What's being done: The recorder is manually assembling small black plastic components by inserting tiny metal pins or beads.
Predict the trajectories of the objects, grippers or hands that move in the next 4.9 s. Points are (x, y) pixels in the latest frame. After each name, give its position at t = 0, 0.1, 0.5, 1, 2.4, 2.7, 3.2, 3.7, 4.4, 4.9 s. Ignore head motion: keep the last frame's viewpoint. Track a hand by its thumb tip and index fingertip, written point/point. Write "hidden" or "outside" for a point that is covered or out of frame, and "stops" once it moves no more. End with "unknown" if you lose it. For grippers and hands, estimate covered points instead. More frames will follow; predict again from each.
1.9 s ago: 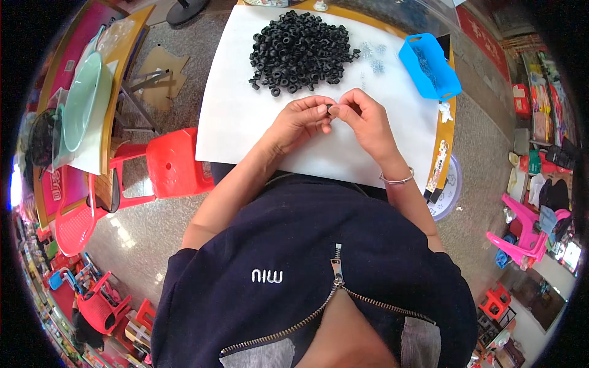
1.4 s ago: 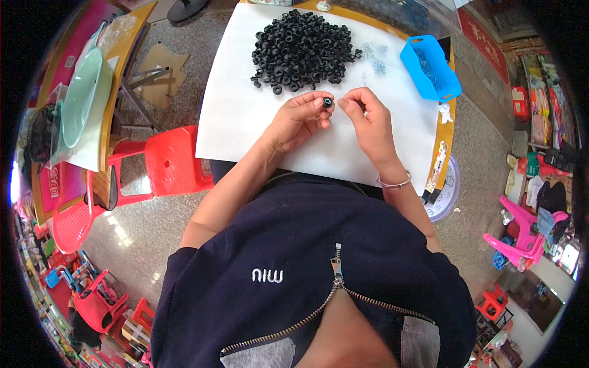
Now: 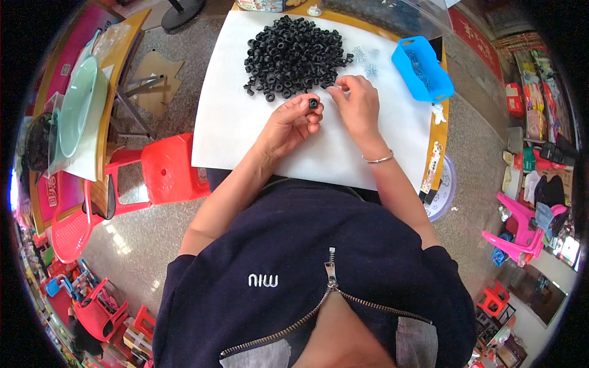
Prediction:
black plastic ring cap: (313, 104) (315, 105) (315, 103) (315, 102) (320, 108) (326, 115) (328, 118) hidden hidden (386, 1)
small black plastic insert: (344, 87) (341, 87) (338, 92) (328, 99) (322, 106) hidden hidden hidden hidden hidden
left hand: (304, 100)/(317, 99) (305, 101)/(317, 100) (306, 99)/(319, 99) (306, 99)/(318, 98) (314, 103)/(322, 101) (322, 109)/(327, 109) (325, 112)/(329, 113) (330, 122)/(336, 119) (333, 113)/(341, 124) (309, 101)/(325, 107)
right hand: (333, 90)/(339, 87) (331, 90)/(337, 85) (340, 96)/(335, 90) (332, 105)/(330, 97) (331, 113)/(325, 102) (336, 120)/(331, 112) (336, 124)/(334, 116) (340, 129)/(338, 123) (332, 107)/(323, 106) (390, 11)/(392, 1)

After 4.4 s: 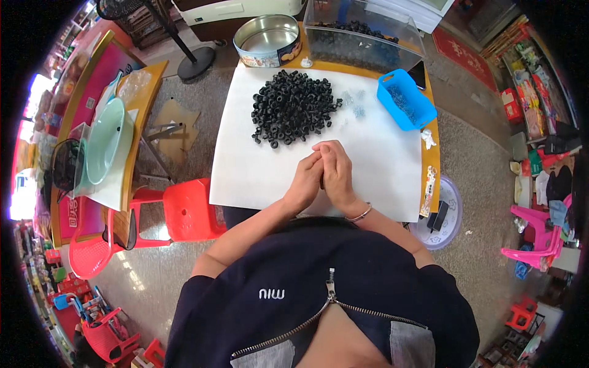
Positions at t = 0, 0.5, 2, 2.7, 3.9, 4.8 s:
small black plastic insert: (329, 123) (329, 123) (329, 123) (329, 123) (329, 123) (359, 121)
left hand: (327, 154)/(336, 163) (306, 146)/(321, 150) (307, 144)/(310, 139) (310, 150)/(314, 143) (309, 148)/(314, 140) (307, 147)/(313, 141)
right hand: (325, 148)/(318, 149) (363, 53)/(363, 43) (340, 145)/(338, 139) (343, 127)/(342, 122) (339, 125)/(339, 121) (362, 121)/(360, 117)

